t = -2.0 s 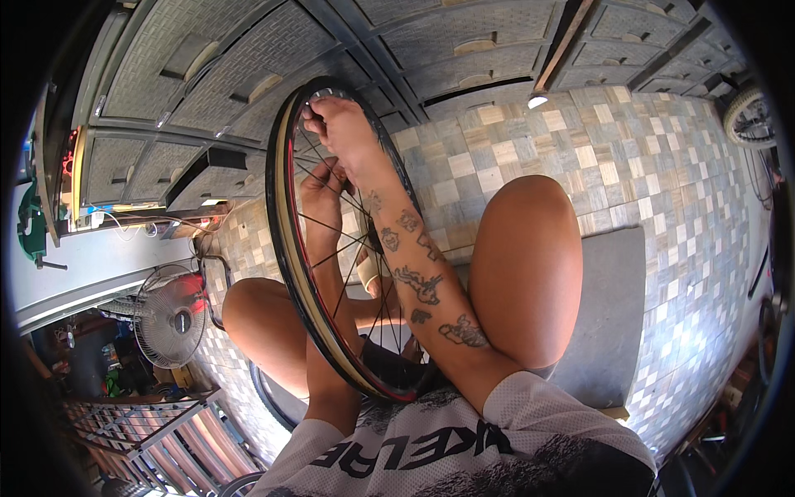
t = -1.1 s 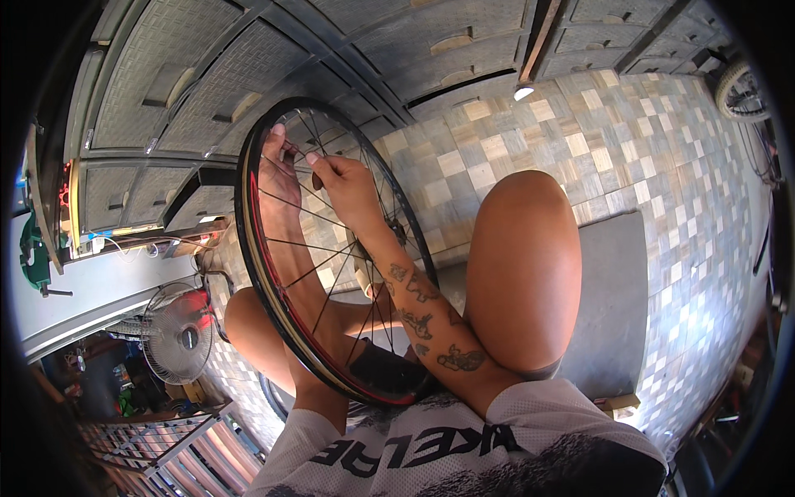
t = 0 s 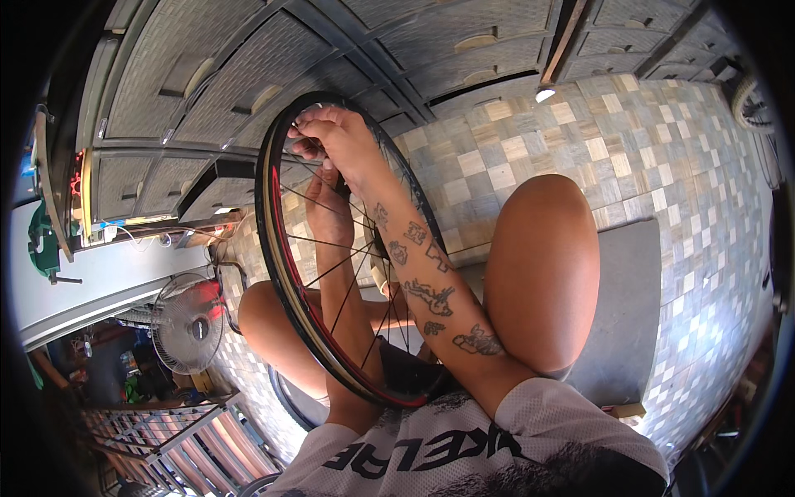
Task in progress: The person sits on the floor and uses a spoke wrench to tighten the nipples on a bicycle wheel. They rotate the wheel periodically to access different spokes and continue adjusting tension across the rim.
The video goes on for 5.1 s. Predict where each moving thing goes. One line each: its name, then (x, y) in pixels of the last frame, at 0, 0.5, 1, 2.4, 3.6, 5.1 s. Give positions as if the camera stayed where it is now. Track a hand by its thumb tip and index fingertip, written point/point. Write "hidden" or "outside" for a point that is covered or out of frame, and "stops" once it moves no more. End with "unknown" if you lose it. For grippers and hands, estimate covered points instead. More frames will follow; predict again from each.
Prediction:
small metal spoke wrench: (299, 128) (306, 139) (304, 141) (305, 135) (333, 120) (287, 162)
left hand: (323, 165)/(338, 155) (325, 166)/(340, 154) (322, 171)/(336, 157) (327, 168)/(340, 155) (312, 194)/(332, 190) (316, 197)/(333, 190)
right hand: (304, 125)/(299, 127) (300, 121)/(291, 138) (298, 123)/(289, 140) (303, 125)/(298, 138) (324, 115)/(333, 106) (284, 148)/(277, 165)

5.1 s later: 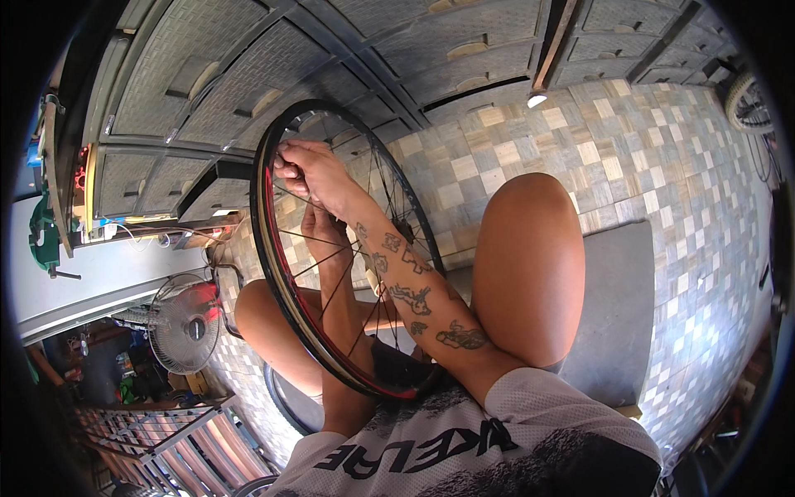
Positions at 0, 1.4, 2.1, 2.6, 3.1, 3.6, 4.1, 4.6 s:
black and red bicycle wheel: (350, 248) (349, 249) (350, 249) (340, 248) (339, 242) stops
small metal spoke wrench: (286, 163) (281, 162) (299, 129) (299, 130) (300, 132) (305, 135) stops
left hand: (312, 198)/(329, 192) (299, 208)/(312, 201) (265, 231)/(275, 228) (298, 165)/(310, 158) (314, 173)/(324, 172) (317, 175)/(328, 176) stops
right hand: (283, 149)/(276, 165) (277, 151)/(266, 162) (294, 117)/(290, 124) (299, 118)/(290, 128) (299, 122)/(293, 131) stops

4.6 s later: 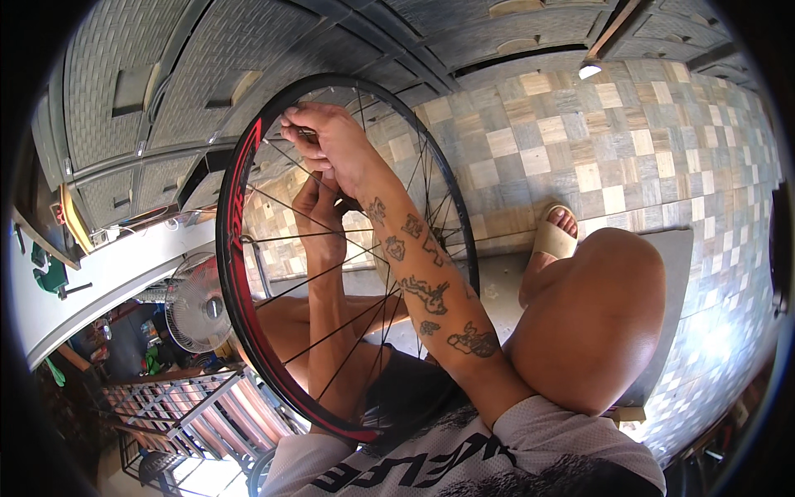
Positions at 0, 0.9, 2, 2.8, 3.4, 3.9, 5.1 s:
small metal spoke wrench: (302, 130) (295, 129) (268, 150) (272, 155) (288, 151) (286, 147) (281, 164)
left hand: (323, 170)/(340, 169) (327, 174)/(339, 163) (306, 201)/(320, 184) (309, 204)/(331, 184) (314, 197)/(335, 182) (323, 184)/(347, 179) (322, 196)/(347, 191)
right hand: (293, 113)/(286, 128) (293, 108)/(288, 129) (263, 145)/(257, 154) (268, 142)/(268, 152) (275, 133)/(271, 153) (280, 132)/(276, 144) (271, 143)/(273, 164)

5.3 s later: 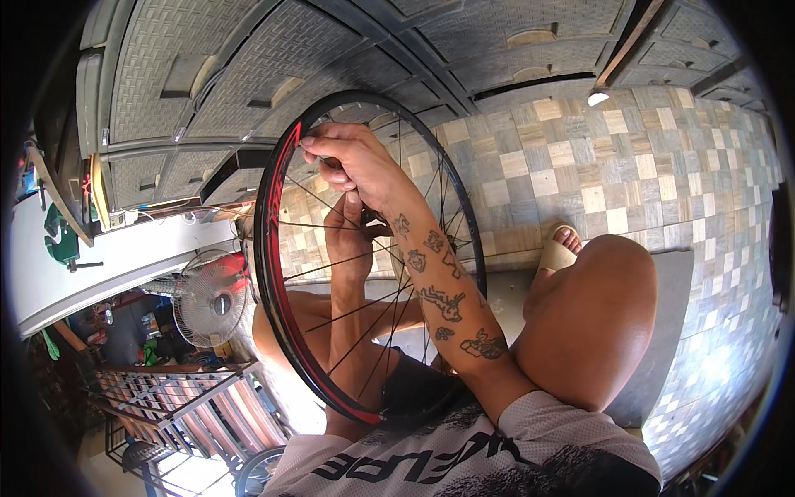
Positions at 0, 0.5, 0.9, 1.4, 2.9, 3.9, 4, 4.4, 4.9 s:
small metal spoke wrench: (317, 159) (318, 151) (315, 155) (316, 152) (320, 159) (325, 148) (325, 143) stops
left hand: (349, 194)/(371, 193) (349, 195)/(372, 194) (348, 196)/(373, 193) (346, 196)/(369, 192) (339, 185)/(354, 186) (353, 188)/(366, 193) stops
right hand: (310, 138)/(308, 155) (313, 139)/(311, 156) (311, 141)/(306, 155) (307, 140)/(303, 154) (307, 139)/(308, 140) (322, 128)/(316, 142) stops

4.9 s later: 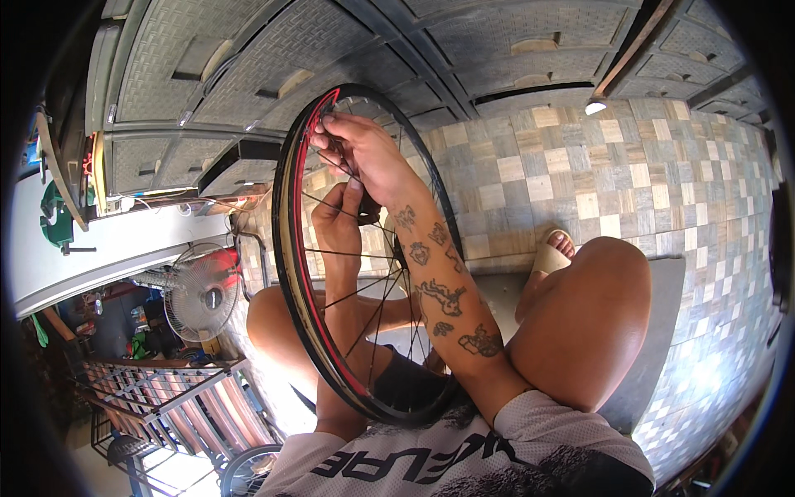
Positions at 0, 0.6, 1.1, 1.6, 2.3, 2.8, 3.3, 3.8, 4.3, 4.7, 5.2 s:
small metal spoke wrench: (328, 133) (324, 130) (324, 135) (318, 144) (327, 136) (330, 123) (308, 158) (326, 128) (309, 133) (312, 134) (326, 132)
left hand: (352, 182)/(367, 190) (351, 182)/(366, 195) (352, 187)/(366, 199) (349, 188)/(364, 200) (352, 184)/(368, 198) (351, 186)/(363, 191) (339, 192)/(353, 186) (340, 177)/(352, 172) (340, 176)/(353, 169) (339, 173)/(353, 165) (353, 167)/(370, 171)
right hand: (327, 119)/(321, 134) (329, 120)/(317, 133) (325, 125)/(319, 138) (321, 131)/(314, 139) (328, 119)/(321, 136) (337, 115)/(337, 123) (302, 148)/(303, 147) (310, 126)/(312, 125) (309, 117)/(298, 133) (305, 120)/(296, 132) (321, 115)/(312, 131)

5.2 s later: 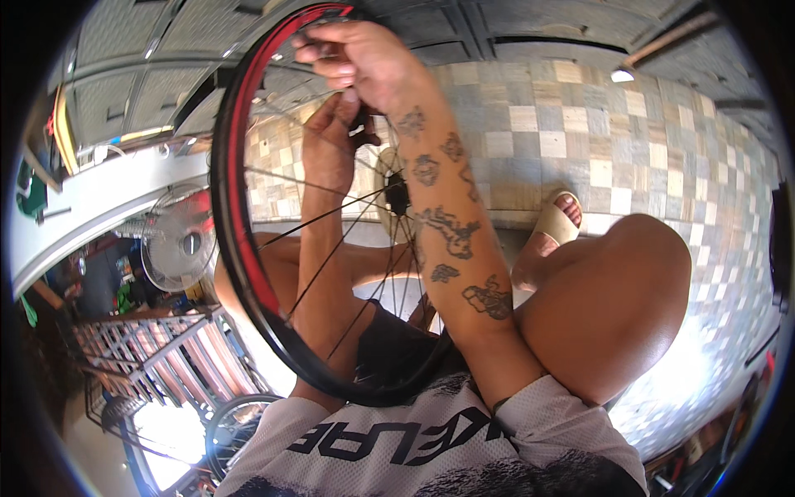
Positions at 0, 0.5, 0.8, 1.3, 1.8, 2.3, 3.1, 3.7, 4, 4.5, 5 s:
black and red bicycle wheel: (345, 205) (347, 208) (350, 203) (348, 201) (349, 205) (350, 203) (349, 205) (350, 205) (350, 204) (349, 204) (362, 206)
small metal spoke wrench: (317, 50) (326, 44) (330, 43) (324, 46) (323, 55) (324, 55) (322, 53) (324, 54) (321, 52) (325, 54) (333, 56)
left hand: (347, 93)/(367, 100) (359, 90)/(381, 106) (363, 91)/(382, 104) (363, 94)/(382, 98) (357, 104)/(377, 104) (362, 108)/(376, 96) (356, 103)/(376, 106) (363, 105)/(377, 98) (358, 101)/(378, 103) (360, 102)/(380, 101) (359, 114)/(377, 112)
right hand: (312, 30)/(299, 49) (325, 25)/(316, 43) (329, 25)/(317, 42) (327, 27)/(316, 44) (326, 35)/(314, 53) (322, 33)/(312, 52) (320, 34)/(312, 52) (324, 33)/(309, 52) (324, 32)/(312, 52) (319, 32)/(318, 55) (326, 36)/(333, 64)

